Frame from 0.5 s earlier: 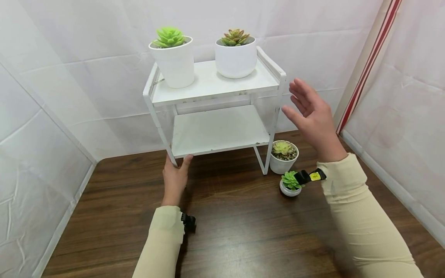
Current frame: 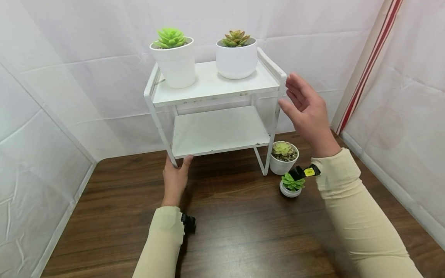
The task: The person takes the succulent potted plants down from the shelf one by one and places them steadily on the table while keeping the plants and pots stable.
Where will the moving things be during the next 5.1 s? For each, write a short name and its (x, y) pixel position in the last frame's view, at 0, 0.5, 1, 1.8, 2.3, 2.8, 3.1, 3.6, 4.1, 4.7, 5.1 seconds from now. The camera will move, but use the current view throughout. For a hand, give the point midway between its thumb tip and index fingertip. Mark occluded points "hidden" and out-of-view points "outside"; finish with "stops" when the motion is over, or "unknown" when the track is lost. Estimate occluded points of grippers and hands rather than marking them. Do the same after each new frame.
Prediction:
left hand: (186, 150) (186, 150) (187, 150) (187, 150) (186, 150) (185, 150) (183, 151) (181, 148) (176, 145) (173, 139) (171, 134)
right hand: (284, 90) (278, 83) (273, 77) (267, 79) (266, 84) stops

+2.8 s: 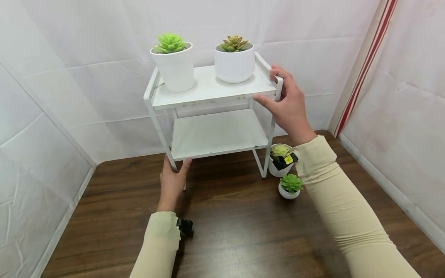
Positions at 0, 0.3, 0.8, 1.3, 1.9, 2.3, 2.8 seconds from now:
left hand: (184, 152) (182, 153) (180, 150) (176, 147) (173, 141) (170, 136) (163, 129)

